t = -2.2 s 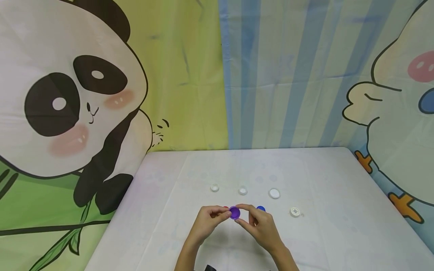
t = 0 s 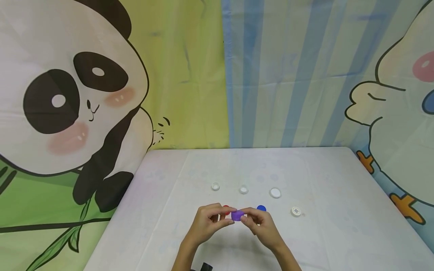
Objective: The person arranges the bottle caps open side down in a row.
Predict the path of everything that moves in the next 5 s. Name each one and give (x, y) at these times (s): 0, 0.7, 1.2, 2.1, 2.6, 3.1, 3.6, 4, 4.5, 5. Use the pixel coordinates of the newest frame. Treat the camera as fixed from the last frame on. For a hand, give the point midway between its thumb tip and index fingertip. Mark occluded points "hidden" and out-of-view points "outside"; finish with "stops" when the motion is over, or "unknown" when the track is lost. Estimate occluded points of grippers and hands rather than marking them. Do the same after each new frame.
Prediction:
purple bottle cap: (237, 215) (236, 212) (231, 211) (201, 203) (203, 206) stops
left hand: (233, 218) (230, 215) (227, 213) (197, 205) (199, 208) (196, 201) (207, 186) (211, 187) stops
right hand: (238, 218) (237, 215) (232, 213) (201, 206) (204, 208) (210, 199) (216, 185) stops

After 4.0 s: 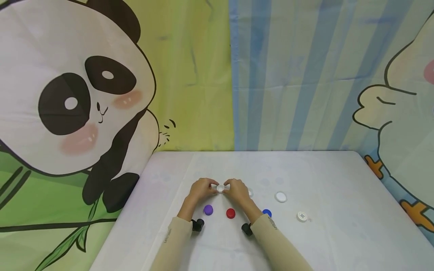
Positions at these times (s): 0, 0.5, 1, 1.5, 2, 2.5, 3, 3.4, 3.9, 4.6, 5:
white bottle cap with blue logo: (220, 189) (221, 188) (223, 188) (226, 187) (231, 195) (234, 201) (236, 203) (239, 205) (242, 207) (243, 203) (246, 204)
left hand: (216, 189) (218, 189) (219, 188) (222, 188) (228, 198) (230, 204) (232, 207) (235, 207) (236, 207) (237, 205) (240, 207)
right hand: (222, 189) (223, 190) (224, 189) (227, 189) (233, 198) (235, 205) (237, 207) (241, 209) (243, 209) (245, 209) (248, 205)

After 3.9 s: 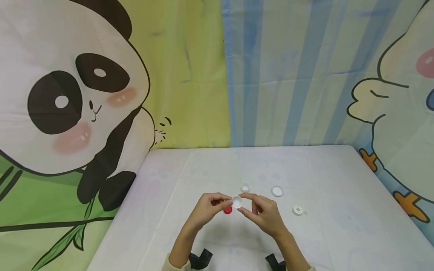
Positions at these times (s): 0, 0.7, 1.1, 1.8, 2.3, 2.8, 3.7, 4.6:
white bottle cap with blue logo: (237, 202) (237, 199) (240, 200) (242, 203) (242, 204) (242, 201) (225, 184) (223, 188)
left hand: (231, 203) (232, 201) (235, 202) (237, 206) (237, 207) (236, 204) (220, 187) (219, 189)
right hand: (238, 205) (240, 204) (243, 201) (244, 205) (244, 205) (244, 204) (225, 188) (223, 190)

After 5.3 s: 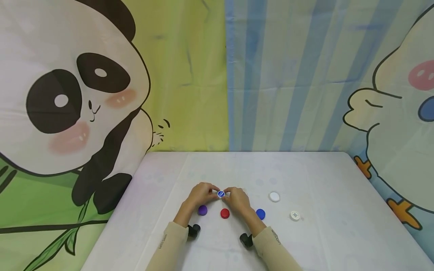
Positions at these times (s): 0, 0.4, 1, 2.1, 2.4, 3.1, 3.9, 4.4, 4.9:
small white bottle cap: (244, 192) (244, 192) (244, 192) (245, 193) (245, 189) (245, 184) (248, 196) (249, 199) (248, 200)
left hand: (218, 195) (216, 193) (237, 188) (240, 193) (241, 190) (239, 186) (241, 199) stops
right hand: (221, 196) (223, 194) (247, 185) (245, 193) (245, 190) (246, 186) (248, 200) stops

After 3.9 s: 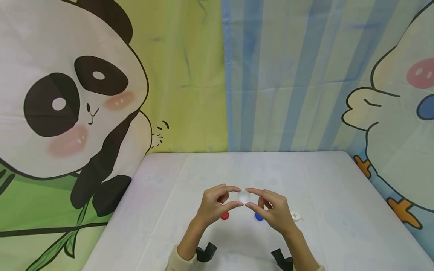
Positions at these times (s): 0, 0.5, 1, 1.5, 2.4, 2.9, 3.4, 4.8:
small white bottle cap: (244, 196) (245, 199) (245, 200) (245, 200) (246, 198) (247, 201) (248, 201) (247, 188)
left hand: (239, 200) (240, 202) (240, 202) (240, 203) (240, 201) (242, 206) (242, 205) (243, 190)
right hand: (246, 200) (247, 203) (246, 203) (247, 203) (248, 202) (249, 204) (249, 203) (248, 191)

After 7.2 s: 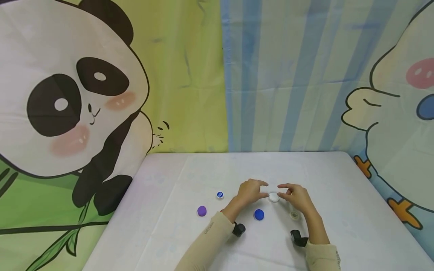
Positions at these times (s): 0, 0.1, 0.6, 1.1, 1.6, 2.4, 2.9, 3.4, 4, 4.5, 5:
wide white bottle cap: (273, 197) (273, 197) (273, 196) (274, 190) (268, 194) (259, 202) (259, 201) (258, 203) (257, 202) (258, 201) (258, 204)
left hand: (267, 191) (269, 193) (271, 197) (272, 191) (265, 194) (256, 204) (252, 200) (253, 203) (251, 203) (252, 205) (254, 207)
right hand: (277, 191) (279, 193) (277, 199) (278, 193) (273, 197) (261, 206) stops

